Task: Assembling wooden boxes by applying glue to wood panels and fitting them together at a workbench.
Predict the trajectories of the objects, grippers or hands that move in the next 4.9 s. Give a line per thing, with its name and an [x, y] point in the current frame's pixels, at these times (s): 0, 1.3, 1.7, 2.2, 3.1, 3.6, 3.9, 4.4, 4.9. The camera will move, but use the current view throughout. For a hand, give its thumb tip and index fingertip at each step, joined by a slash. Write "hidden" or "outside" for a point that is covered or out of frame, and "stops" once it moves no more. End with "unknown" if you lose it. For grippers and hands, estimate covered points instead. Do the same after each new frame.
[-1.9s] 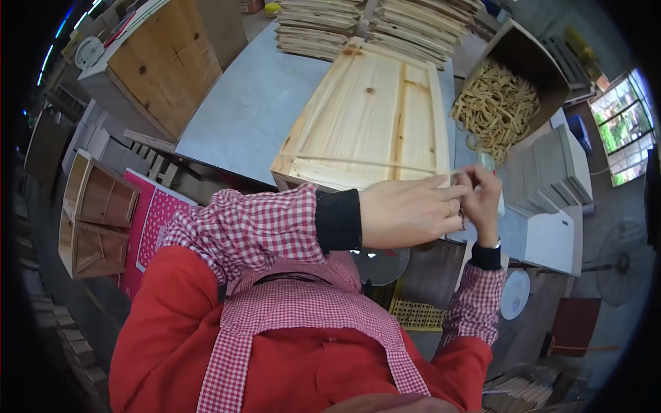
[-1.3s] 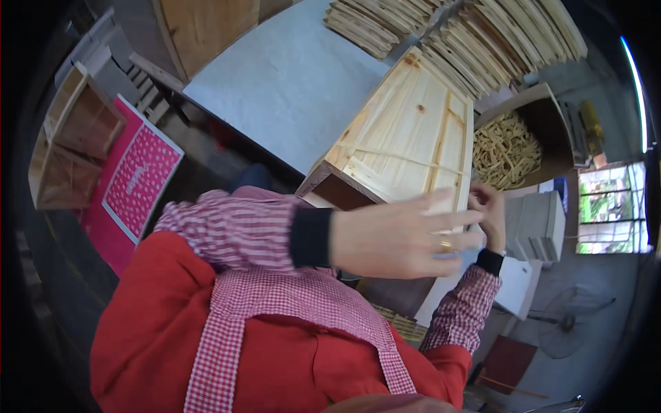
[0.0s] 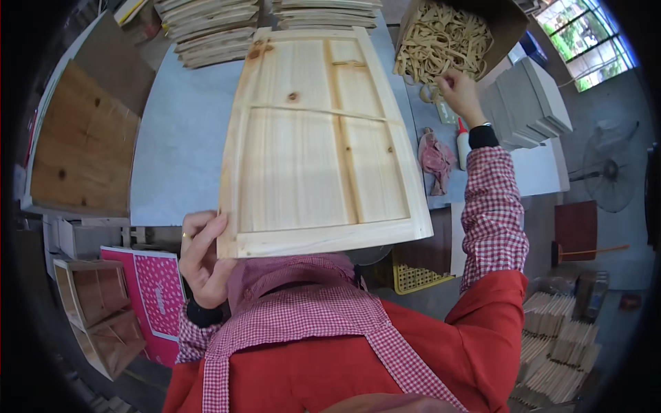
tapered pine wooden box: [318, 145] [308, 199] [308, 199] [308, 199] [311, 148] [338, 145] [318, 89] [285, 127] [263, 104]
tan rubber band: [442, 72] [277, 312] [297, 272] [312, 244] hidden hidden hidden hidden hidden
left hand: [236, 260]/[221, 218] [300, 306]/[284, 280] [217, 292]/[192, 289] [241, 259]/[245, 239] [262, 68]/[267, 81] [300, 64]/[286, 79] [238, 75]/[225, 52] [210, 143]/[204, 122] [321, 109]/[320, 1]
right hand: [437, 78]/[440, 77] [317, 311]/[311, 306] [449, 248]/[460, 251] [389, 229]/[396, 232] [372, 69]/[375, 77] [394, 64]/[406, 73] [411, 102]/[415, 86] [346, 150]/[394, 108] [343, 124]/[340, 131]

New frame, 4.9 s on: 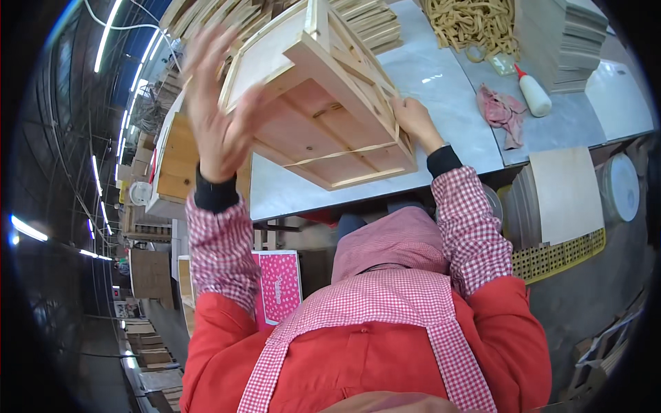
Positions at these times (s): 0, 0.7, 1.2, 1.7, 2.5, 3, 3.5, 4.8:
tapered pine wooden box: [322, 103] [308, 125] [321, 103] [331, 98] [302, 70] [302, 76] [310, 84] [296, 96]
left hand: [263, 81]/[237, 46] [338, 44]/[331, 38] [265, 125]/[279, 127] [306, 107]/[313, 119] [233, 130]/[236, 121] [228, 60]/[247, 57] [245, 55]/[265, 54] [229, 62]/[250, 61]
right hand: [394, 99]/[402, 108] [399, 111]/[402, 119] [349, 14]/[345, 1] outside [351, 57]/[367, 46] outside outside/[341, 8] [309, 10]/[310, 17]

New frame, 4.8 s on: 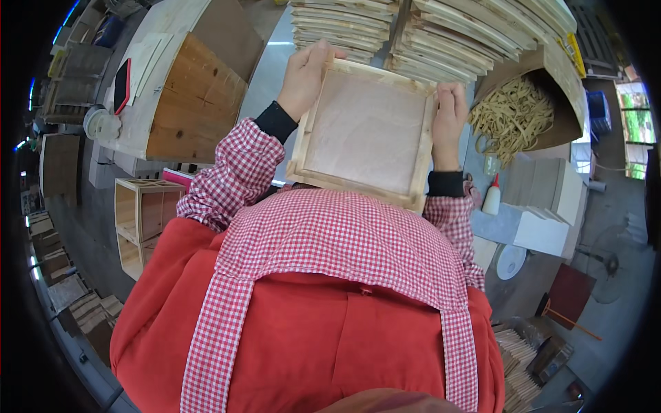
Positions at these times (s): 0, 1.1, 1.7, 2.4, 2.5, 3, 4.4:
tapered pine wooden box: [367, 132] [334, 134] [370, 127] [370, 127] [370, 127] [370, 127] [378, 129]
tan rubber band: hidden hidden [431, 134] [375, 102] [372, 137] [305, 92] hidden
left hand: [323, 41]/[344, 56] [294, 38]/[313, 58] [424, 138]/[446, 92] [297, 116]/[283, 103] [293, 152]/[285, 133] [301, 170]/[285, 164] [334, 76]/[341, 50]
right hand: [444, 86]/[439, 93] [466, 147]/[470, 149] [447, 150]/[445, 144] [461, 135]/[479, 139] [451, 175]/[472, 171] [428, 196]/[444, 202] [443, 137]/[450, 115]

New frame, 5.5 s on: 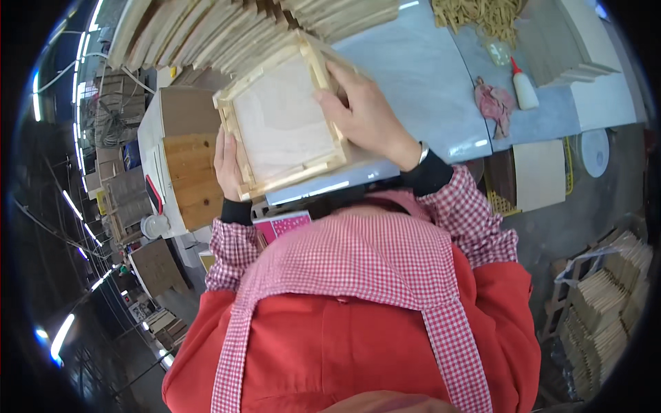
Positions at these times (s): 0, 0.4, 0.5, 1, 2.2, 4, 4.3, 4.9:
tapered pine wooden box: [294, 119] [306, 111] [313, 120] [313, 114] [271, 169] [272, 158] [264, 173] [293, 131]
left hand: [222, 137]/[235, 122] [251, 137]/[279, 123] [251, 130]/[282, 115] [226, 137]/[254, 106] [236, 153]/[252, 122] unknown
right hand: [324, 95]/[326, 69] [378, 97]/[375, 99] [388, 102]/[384, 96] [432, 144]/[399, 105] [280, 208]/[249, 204] [279, 215]/[251, 206] [308, 195]/[290, 180] [328, 166]/[331, 125]

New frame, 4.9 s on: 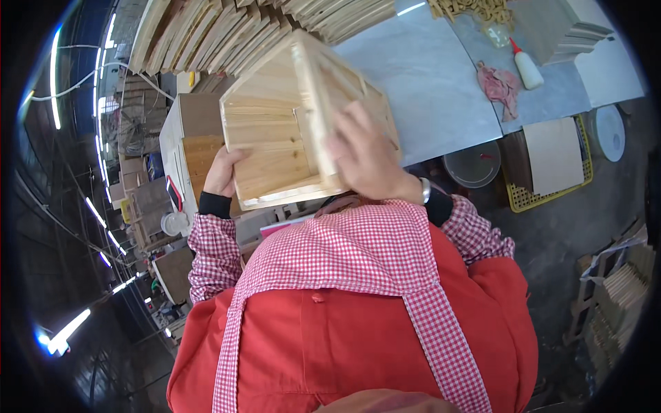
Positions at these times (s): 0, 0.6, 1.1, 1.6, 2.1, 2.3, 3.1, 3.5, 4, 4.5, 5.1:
tapered pine wooden box: [299, 122] [287, 177] [297, 204] [296, 205] [295, 204] [295, 205] [309, 126] stops
left hand: [242, 148]/[251, 140] [231, 208]/[231, 200] [236, 235]/[236, 229] [237, 237]/[237, 231] [234, 236]/[235, 230] [236, 241]/[237, 235] [244, 180]/[242, 169] [369, 129]/[356, 110] [367, 128]/[359, 114] [367, 127]/[360, 112] [253, 170]/[254, 168]
right hand: [325, 143]/[328, 106] [282, 242]/[252, 210] [342, 129]/[332, 106] [337, 125]/[331, 112] [349, 112]/[345, 101] [343, 111]/[337, 112] [387, 109]/[383, 96] [392, 118]/[395, 121] [378, 88]/[387, 98] [378, 116]/[384, 118] [383, 102]/[388, 90]

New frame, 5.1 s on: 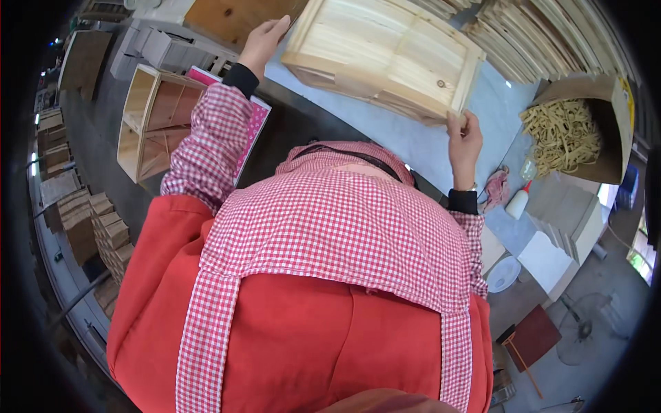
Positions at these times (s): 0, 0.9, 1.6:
tapered pine wooden box: [384, 57] [427, 82] [306, 94]
left hand: [293, 19]/[289, 17] outside [250, 114]/[245, 70]
right hand: [454, 116]/[461, 112] [550, 129]/[518, 102] [400, 66]/[404, 40]

